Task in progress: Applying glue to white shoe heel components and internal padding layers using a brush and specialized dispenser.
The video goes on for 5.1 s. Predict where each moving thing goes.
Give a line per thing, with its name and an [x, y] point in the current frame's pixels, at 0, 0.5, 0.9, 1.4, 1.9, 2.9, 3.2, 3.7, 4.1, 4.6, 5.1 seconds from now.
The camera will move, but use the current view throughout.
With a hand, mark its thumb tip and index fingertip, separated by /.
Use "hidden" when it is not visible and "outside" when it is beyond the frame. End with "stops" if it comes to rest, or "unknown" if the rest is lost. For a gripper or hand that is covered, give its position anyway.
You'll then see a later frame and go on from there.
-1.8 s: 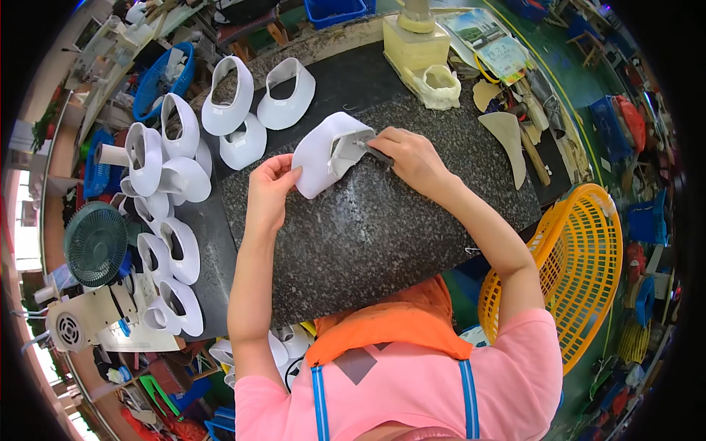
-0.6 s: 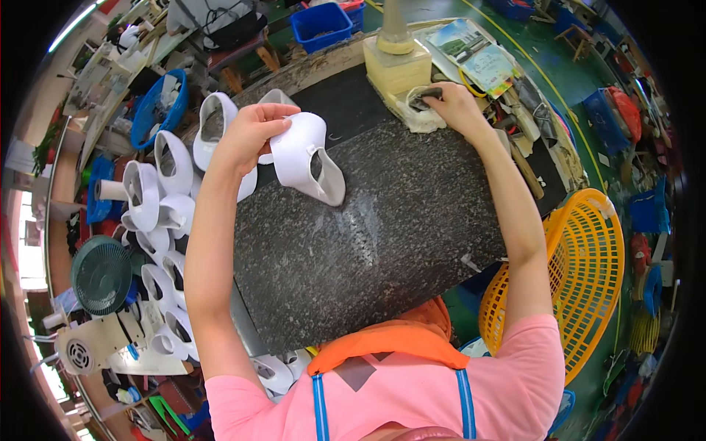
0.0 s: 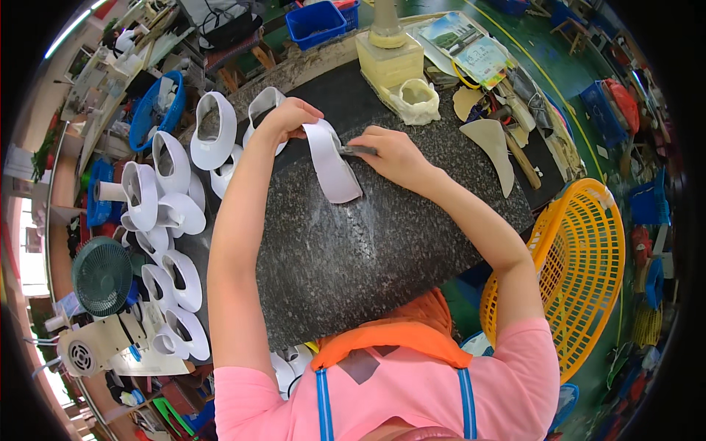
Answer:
white shoe upper: [330, 162] [317, 164] [310, 170] [317, 155] [320, 177] [285, 193] [280, 189] [297, 71] [323, 92] [319, 100] [319, 100]
dark-handled glue brush: [356, 150] [384, 149] [402, 141] [429, 129] [345, 200] [307, 214] [313, 221] [407, 161] [488, 105] [460, 118] [449, 76]
left hand: [318, 119]/[321, 116] [303, 125]/[309, 119] [280, 140]/[289, 135] [323, 193]/[331, 176] [332, 222]/[336, 207] [269, 218]/[262, 204] [264, 214]/[255, 201] [280, 102]/[276, 88] [303, 111]/[287, 102] [377, 65]/[354, 35] [391, 51]/[363, 25]
right hand: [363, 158]/[354, 148] [393, 154]/[385, 143] [413, 134]/[404, 123] [442, 117]/[439, 102] [368, 190]/[350, 186] [325, 213]/[311, 208] [333, 204]/[319, 194] [417, 157]/[415, 145] [481, 101]/[483, 86] [454, 118]/[453, 111] [447, 95]/[446, 80]

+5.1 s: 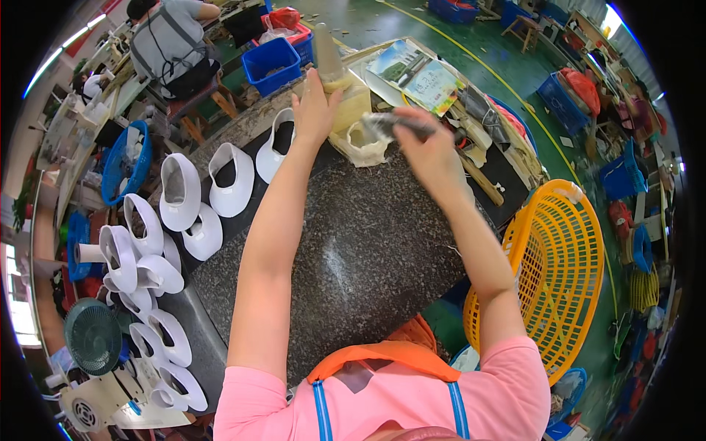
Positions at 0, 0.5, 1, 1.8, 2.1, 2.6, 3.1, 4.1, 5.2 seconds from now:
dark-handled glue brush: [394, 125] [361, 135] [376, 115] [378, 184] [377, 231] [367, 123] stops
beige triangular fabric piece: [439, 182] [439, 182] [439, 182] [439, 182] [439, 182] [439, 182] [416, 228] [323, 162] [329, 291]
left hand: [342, 92]/[313, 68] [343, 93]/[316, 71] [324, 96]/[313, 81] [298, 324]/[294, 314] [321, 325]/[325, 318] [296, 331]/[296, 324] [310, 357]/[286, 337] [300, 362]/[266, 348] [296, 389]/[281, 357]
right hand: [398, 134]/[396, 118] [379, 136]/[371, 129] [383, 105]/[387, 104] [389, 159]/[395, 150] [403, 184]/[402, 181] [378, 118]/[390, 104] [422, 215]/[424, 204] [318, 127]/[323, 125] [329, 240]/[336, 235]

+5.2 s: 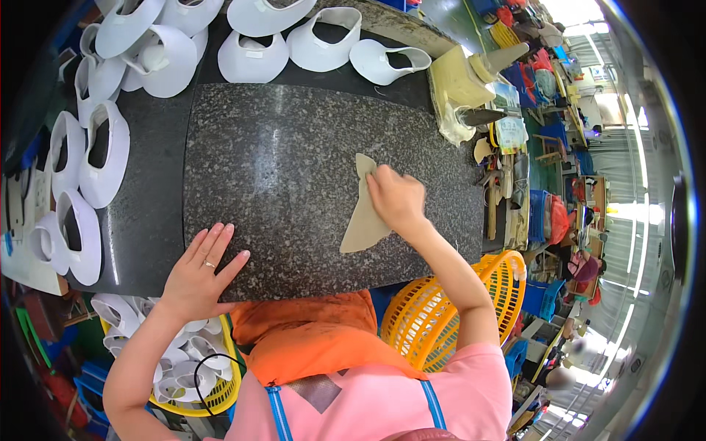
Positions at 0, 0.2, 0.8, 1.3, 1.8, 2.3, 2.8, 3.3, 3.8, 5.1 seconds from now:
beige triangular fabric piece: [365, 212] [375, 127] [378, 120] [384, 132] [393, 114] [407, 181] [482, 198] [430, 278] [389, 145] [359, 314]
left hand: [232, 305]/[247, 256] [231, 303]/[249, 256] [232, 298]/[247, 251] [232, 299]/[232, 267] [228, 293]/[228, 260] [339, 186]/[328, 157] [344, 168]/[333, 151] [358, 56]/[357, 55] [228, 190]/[224, 153] [240, 241]/[236, 219]
right hand: [382, 165]/[390, 166] [391, 101]/[400, 104] [404, 109]/[408, 108] [396, 120]/[403, 120] [373, 89]/[385, 89] [378, 132]/[369, 132] [442, 151]/[446, 150] [376, 228]/[382, 221] [388, 114]/[390, 112] [374, 234]/[381, 237]

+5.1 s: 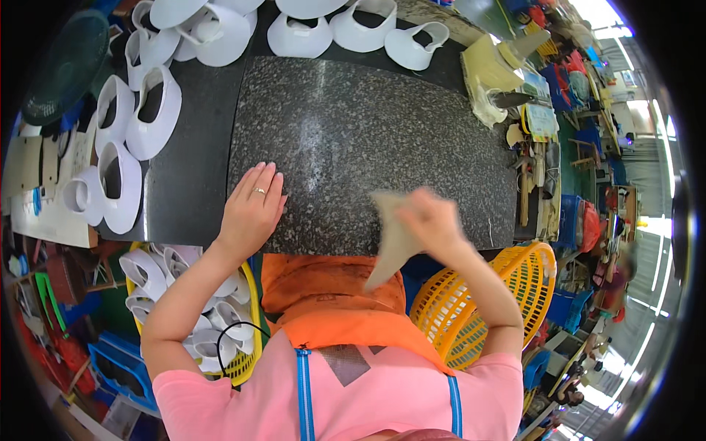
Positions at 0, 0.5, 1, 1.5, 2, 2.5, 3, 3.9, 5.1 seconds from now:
beige triangular fabric piece: [390, 237] [358, 81] [355, 233] [397, 93] [308, 177] [401, 176] [293, 167] [360, 158] [442, 118]
left hand: [279, 198]/[277, 175] [278, 195]/[280, 174] [271, 214]/[271, 192] [270, 211]/[271, 193] [273, 213]/[273, 194] [269, 211]/[269, 197] [271, 215]/[272, 202] [266, 212]/[267, 201] [286, 210]/[290, 178]
right hand: [410, 197]/[416, 201] [386, 55]/[393, 56] [357, 196]/[368, 198] [398, 77]/[402, 79] [315, 133]/[318, 132] [390, 162]/[394, 157] [295, 131]/[296, 125] [368, 124]/[371, 123] [461, 102]/[465, 100]

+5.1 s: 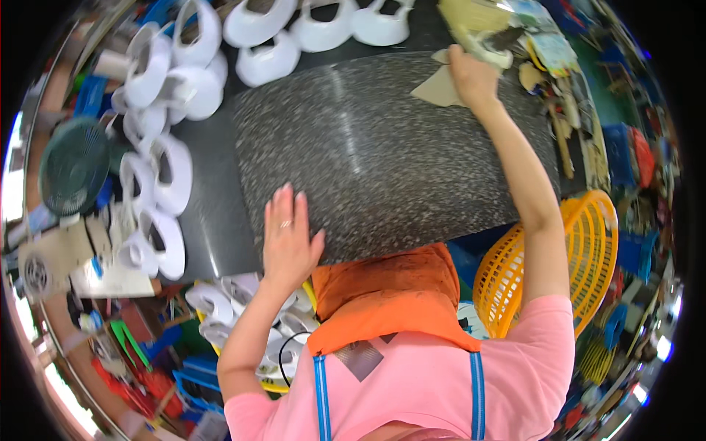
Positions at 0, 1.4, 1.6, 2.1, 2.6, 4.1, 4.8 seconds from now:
beige triangular fabric piece: [440, 85] [270, 171] [312, 209] [333, 130] [336, 223] [349, 202] [361, 239]
left hand: [307, 229]/[300, 200] [270, 242]/[269, 225] [214, 238]/[235, 208] [328, 252]/[366, 225] [354, 235]/[354, 200] [357, 228]/[356, 171] [370, 235]/[377, 200]
right hand: [452, 61]/[455, 56] [267, 137]/[275, 130] [300, 178]/[305, 171] [332, 97]/[339, 101] [333, 165]/[340, 160] [343, 150]/[352, 144] [333, 187]/[339, 175]

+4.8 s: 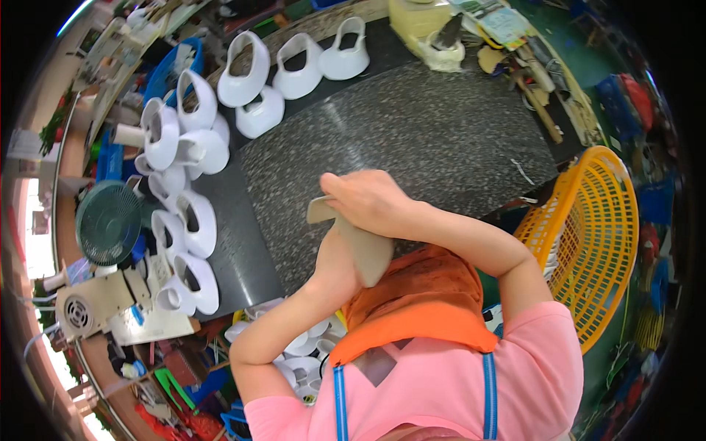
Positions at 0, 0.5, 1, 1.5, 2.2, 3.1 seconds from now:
beige triangular fabric piece: [362, 243] [409, 159] [478, 138] [431, 116] [467, 155] hidden
orange plastic basket: [582, 243] [582, 243] [582, 243] [570, 254] [566, 257] [542, 205]
left hand: [380, 243]/[379, 211] [420, 224]/[428, 179] [447, 147]/[446, 138] [398, 133]/[405, 112] [550, 214]/[545, 214] [543, 186]/[534, 176]
right hand: [335, 204]/[338, 193] [407, 147]/[406, 136] [482, 158]/[481, 146] [587, 333]/[597, 337] [534, 332]/[526, 322] [442, 328]/[438, 325]

